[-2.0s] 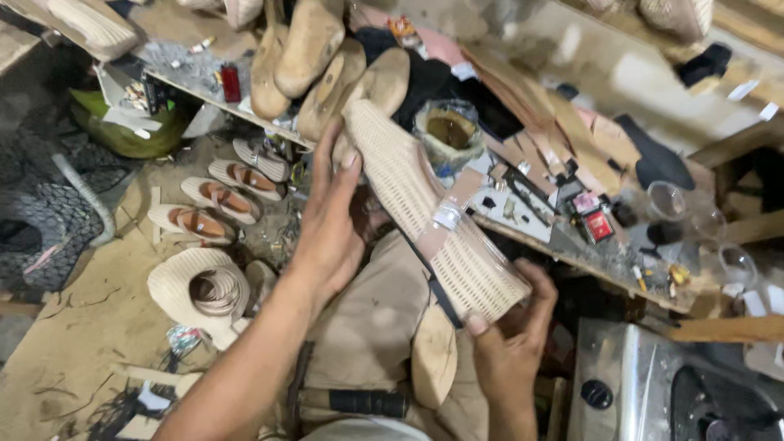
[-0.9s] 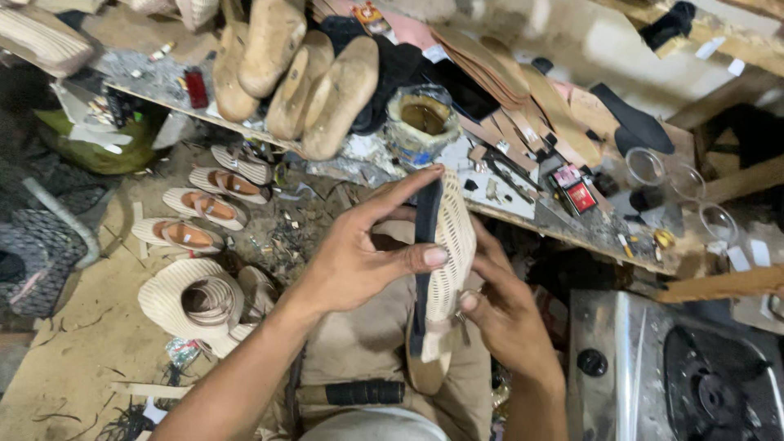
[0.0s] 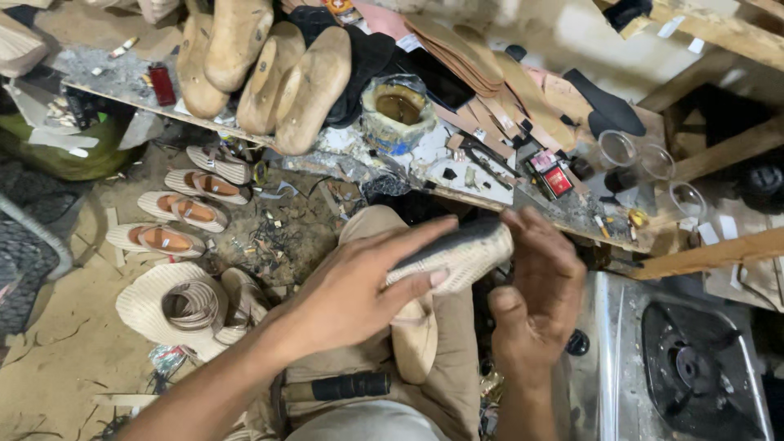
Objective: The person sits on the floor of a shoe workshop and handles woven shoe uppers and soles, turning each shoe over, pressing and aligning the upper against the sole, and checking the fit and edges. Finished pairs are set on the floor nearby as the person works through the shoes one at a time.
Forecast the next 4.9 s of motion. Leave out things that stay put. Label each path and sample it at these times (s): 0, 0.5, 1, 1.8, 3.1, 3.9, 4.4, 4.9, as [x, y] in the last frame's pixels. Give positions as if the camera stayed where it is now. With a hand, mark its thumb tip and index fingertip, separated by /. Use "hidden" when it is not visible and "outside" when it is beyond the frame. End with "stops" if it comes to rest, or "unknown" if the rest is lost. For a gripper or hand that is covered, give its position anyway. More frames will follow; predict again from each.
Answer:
cream woven shoe with pink strap and black sole: [439, 261] [433, 313] [418, 317] [412, 327] [407, 309] [404, 239] [391, 245] [400, 250]
left hand: [429, 274]/[442, 215] [428, 322]/[432, 299] [419, 342]/[402, 306] [404, 362]/[415, 320] [372, 304]/[422, 255] [348, 186]/[335, 137] [324, 182]/[324, 143] [328, 181]/[335, 162]
right hand: [501, 284]/[511, 243] [458, 319]/[465, 291] [427, 322]/[438, 293] [447, 316]/[440, 293] [459, 313]/[468, 229] [462, 307]/[484, 254] [463, 306]/[477, 253] [487, 289]/[490, 260]

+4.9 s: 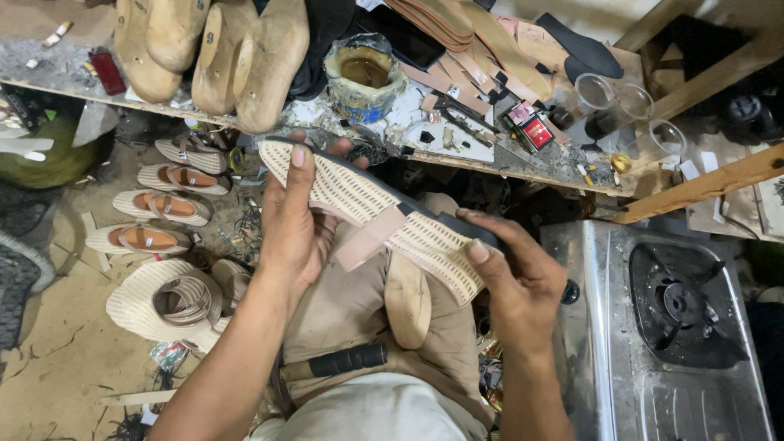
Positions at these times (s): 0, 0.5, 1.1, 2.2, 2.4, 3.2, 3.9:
cream woven shoe with pink strap and black sole: [377, 218] [360, 209] [362, 212] [401, 258] [432, 268] [362, 198] [442, 232]
left hand: [293, 153]/[301, 134] [284, 159]/[268, 119] [326, 189]/[289, 133] [401, 224]/[383, 168] [383, 215]/[411, 202] [322, 186]/[333, 156] [403, 247]/[413, 200]
right hand: [469, 246]/[470, 217] [440, 247]/[449, 212] [436, 246]/[434, 211] [429, 240]/[433, 217] [478, 206]/[473, 181] [411, 267]/[406, 242] [461, 260]/[450, 222]

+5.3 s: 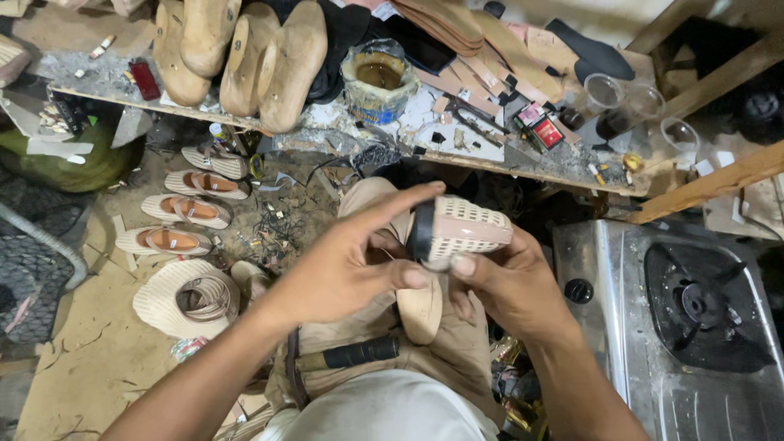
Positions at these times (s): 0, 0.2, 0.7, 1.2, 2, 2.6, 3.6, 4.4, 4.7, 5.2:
cream woven shoe with pink strap and black sole: [456, 230] [460, 232] [469, 228] [400, 172] [422, 262] [386, 237] [420, 292] [418, 299] [416, 309] [416, 322]
left hand: [418, 262]/[434, 195] [436, 274]/[445, 194] [438, 271]/[449, 201] [343, 169]/[410, 161] [393, 248]/[408, 215] [252, 203]/[362, 209] [404, 244]/[411, 187] [402, 248]/[418, 206] [392, 262]/[416, 220] [397, 305]/[401, 251]
right hand: [456, 269]/[444, 240] [465, 260]/[460, 234] [449, 270]/[460, 231] [405, 322]/[415, 290] [503, 197]/[508, 166] [505, 230]/[484, 223] [435, 223]/[432, 216] [429, 254]/[425, 225] [426, 261]/[419, 241] [422, 297]/[415, 244]

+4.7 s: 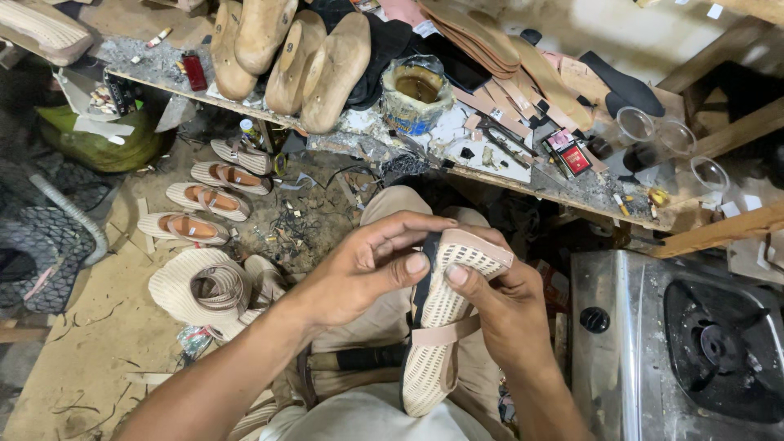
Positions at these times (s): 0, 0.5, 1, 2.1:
cream woven shoe with pink strap and black sole: [441, 316] [441, 329] [443, 310] [449, 265]
left hand: [425, 266]/[448, 229] [427, 309]/[432, 257] [427, 290]/[445, 232] [466, 274]/[455, 170]
right hand: [455, 270]/[448, 249] [448, 305]/[443, 252] [430, 297]/[441, 240] [502, 246]/[476, 221]

